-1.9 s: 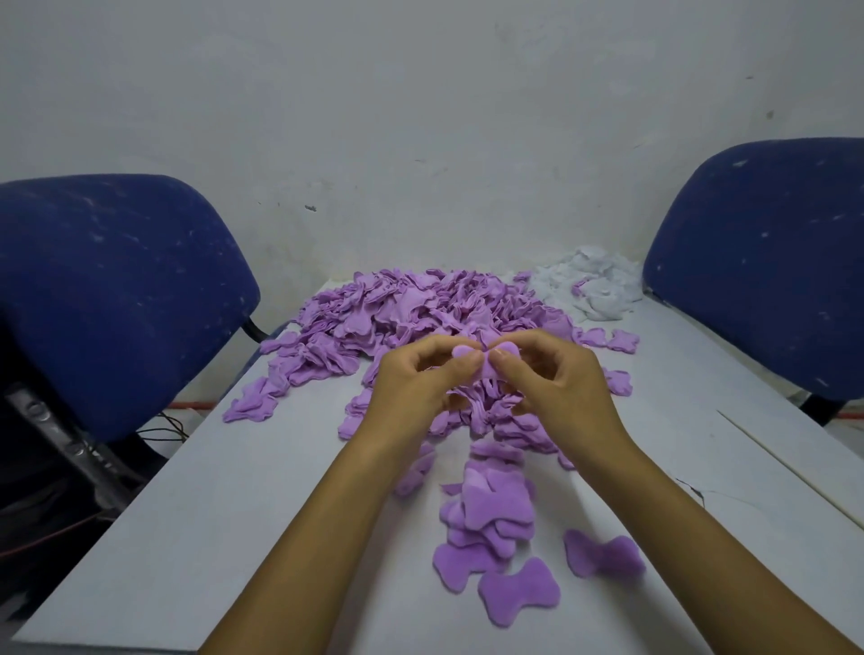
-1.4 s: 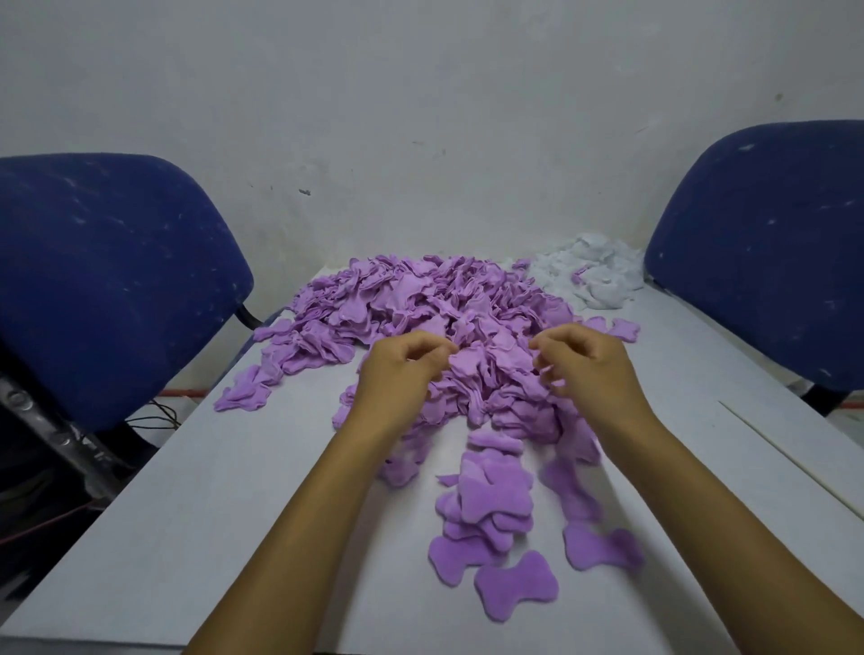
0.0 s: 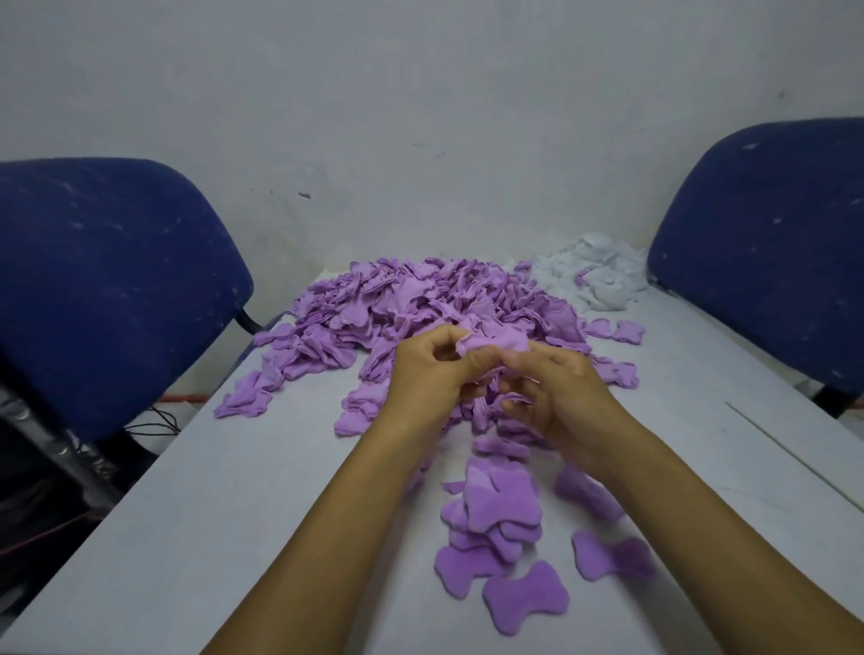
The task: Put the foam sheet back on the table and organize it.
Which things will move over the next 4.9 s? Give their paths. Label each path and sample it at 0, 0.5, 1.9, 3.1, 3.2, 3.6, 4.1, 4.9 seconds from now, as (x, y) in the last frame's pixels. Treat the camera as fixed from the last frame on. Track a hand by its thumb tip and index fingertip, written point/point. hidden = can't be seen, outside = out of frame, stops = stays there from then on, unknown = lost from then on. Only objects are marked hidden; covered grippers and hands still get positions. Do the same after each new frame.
purple bow-shaped foam piece: (491, 342) (486, 352) (461, 354) (473, 354) (474, 354) (506, 350) (482, 348) (514, 358)
left hand: (495, 353)/(490, 350) (481, 352)/(479, 352) (448, 343)/(453, 349) (466, 361)/(464, 361) (469, 359)/(465, 364) (509, 354)/(511, 351) (456, 329)/(453, 329) (520, 364)/(525, 371)
right hand: (496, 357)/(488, 352) (498, 355)/(495, 376) (461, 396)/(476, 348) (473, 372)/(498, 385) (477, 369)/(494, 386) (510, 355)/(537, 361) (500, 350)/(494, 337) (513, 335)/(507, 341)

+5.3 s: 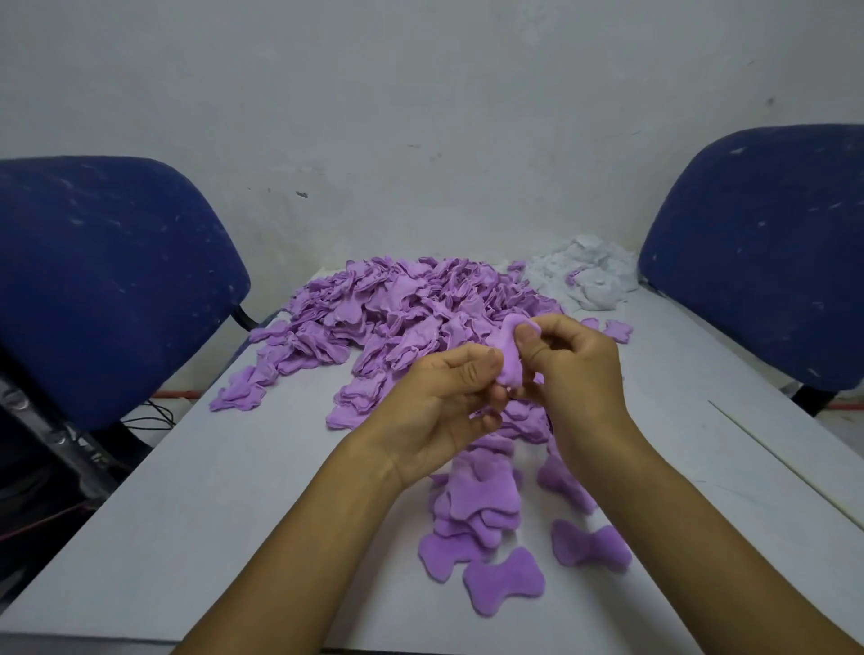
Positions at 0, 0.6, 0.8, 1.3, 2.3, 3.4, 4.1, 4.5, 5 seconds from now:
purple bow-shaped foam piece: (510, 348) (515, 337) (526, 344) (476, 336) (471, 348) (486, 348) (478, 342) stops
left hand: (508, 363)/(507, 372) (498, 338)/(519, 358) (540, 376)/(539, 404) (470, 362)/(472, 318) (465, 344)/(470, 325) (468, 346)/(468, 349) (469, 330)/(462, 339) (460, 336)/(455, 334) (458, 353)/(453, 332)
right hand: (515, 326)/(511, 334) (519, 317)/(509, 326) (520, 322)/(521, 336) (492, 335)/(494, 320) (483, 345)/(480, 332) (495, 326)/(502, 365) (481, 318)/(481, 339) (478, 329)/(474, 335) (491, 348)/(485, 335)

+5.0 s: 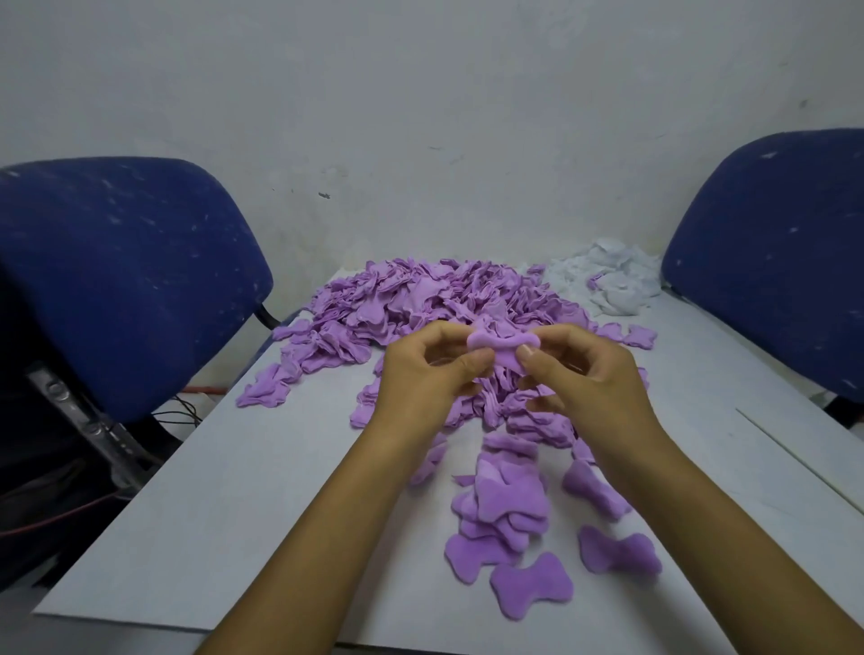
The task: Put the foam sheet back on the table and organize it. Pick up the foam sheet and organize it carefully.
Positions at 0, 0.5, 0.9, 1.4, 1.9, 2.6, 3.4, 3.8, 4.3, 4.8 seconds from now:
purple bow-shaped foam piece: (504, 346) (500, 351) (509, 355) (510, 352) (526, 361) (546, 345) (531, 345) (500, 347) (494, 360) (495, 511)
left hand: (488, 356)/(484, 335) (482, 339)/(483, 335) (510, 371)/(511, 356) (505, 378)/(518, 366) (525, 367)/(535, 380) (537, 348)/(551, 366) (534, 364)/(534, 365) (497, 356)/(492, 342) (478, 355)/(483, 353) (446, 365)/(469, 361)
right hand: (522, 351)/(516, 338) (510, 352)/(508, 343) (510, 361)/(519, 337) (514, 350)/(513, 347) (519, 344)/(516, 352) (541, 332)/(546, 343) (530, 328)/(541, 351) (514, 347)/(510, 358) (511, 354)/(505, 368) (507, 385)/(499, 382)

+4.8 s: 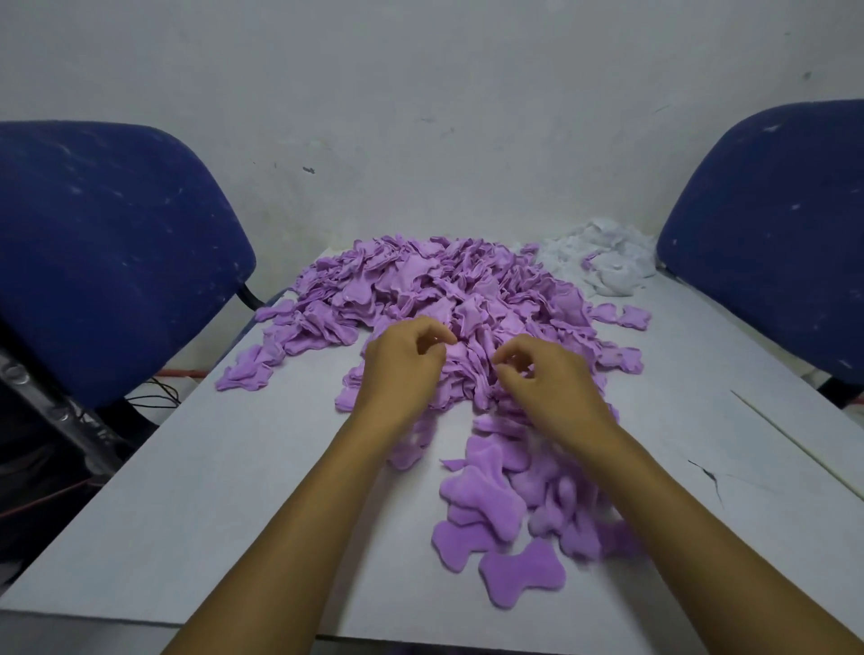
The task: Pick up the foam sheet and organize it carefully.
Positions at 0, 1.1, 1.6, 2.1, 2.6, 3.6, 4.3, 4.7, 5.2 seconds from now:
purple bow-shaped foam piece: hidden (482, 335) (467, 349) (493, 368) (493, 332) (520, 366) (462, 339) (454, 369) (475, 333)
left hand: (435, 346)/(459, 341) (473, 319)/(479, 323) (456, 332)/(460, 336) (487, 319)/(504, 320) (486, 332)/(485, 334) (508, 347)/(507, 337) (451, 319)/(449, 312) (456, 336)/(448, 321) (483, 322)/(477, 323)
right hand: (499, 366)/(491, 364) (486, 344)/(489, 321) (502, 366)/(481, 373) (512, 393)/(475, 386) (504, 355)/(501, 353) (487, 355)/(501, 359) (477, 360)/(466, 343) (463, 382)/(462, 414) (489, 355)/(478, 351)

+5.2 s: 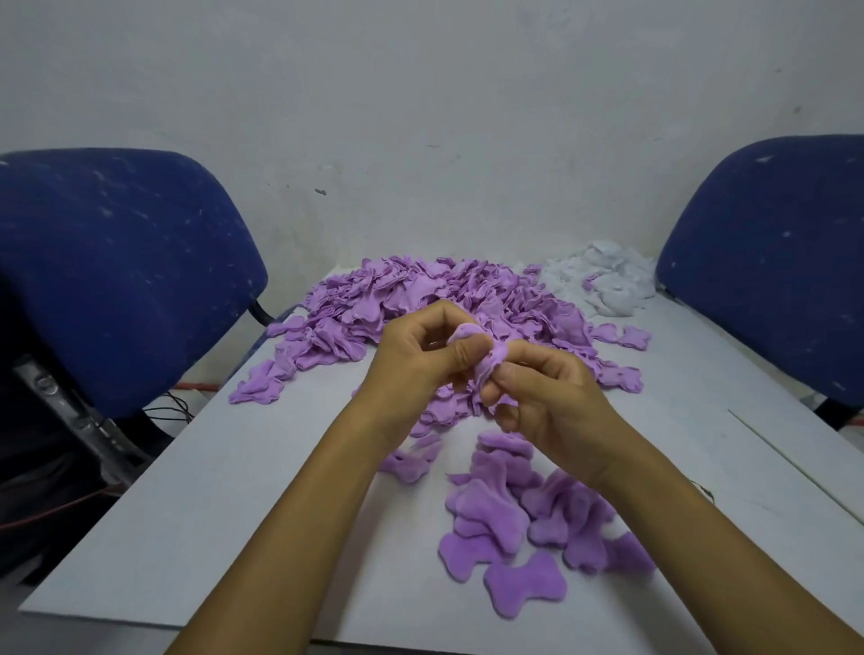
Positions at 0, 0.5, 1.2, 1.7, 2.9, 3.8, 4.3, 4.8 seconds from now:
purple bow-shaped foam piece: (482, 352) (528, 346) (508, 359) (511, 349) (494, 361) (490, 384) (499, 352) (508, 356)
left hand: (489, 343)/(483, 343) (539, 361)/(526, 373) (485, 338)/(483, 332) (486, 329)/(483, 346) (490, 358)/(492, 349) (472, 347)/(475, 340) (487, 341)/(482, 322) (483, 345)/(486, 337)
right hand: (494, 373)/(484, 370) (535, 358)/(541, 362) (510, 361)/(489, 346) (523, 343)/(516, 349) (491, 371)/(475, 371) (507, 338)/(500, 413) (500, 364)/(498, 356) (532, 346)/(514, 342)

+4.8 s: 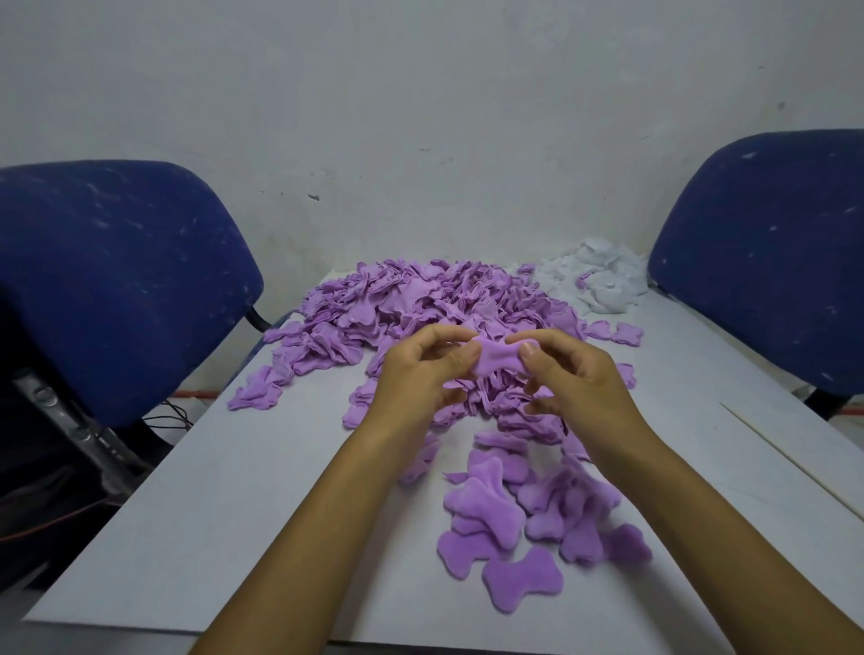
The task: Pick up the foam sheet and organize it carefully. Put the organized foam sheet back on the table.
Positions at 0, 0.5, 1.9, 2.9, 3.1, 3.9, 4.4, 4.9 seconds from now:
purple bow-shaped foam piece: (499, 357) (503, 365) (492, 509) stops
purple bow-shaped foam piece: hidden hidden (439, 389) (497, 364) (494, 361) (486, 356) (499, 371) (472, 368)
left hand: (475, 345)/(478, 338) (477, 343)/(491, 349) (436, 408)/(437, 384) (484, 354)/(489, 346) (478, 345)/(479, 343) (494, 364)/(492, 373) (483, 359)/(484, 357) (460, 345)/(451, 362)
right hand: (523, 346)/(506, 342) (528, 338)/(510, 346) (449, 388)/(446, 379) (500, 359)/(492, 364) (501, 354)/(467, 353) (497, 368)/(509, 379) (476, 357)/(506, 357) (489, 373)/(471, 350)

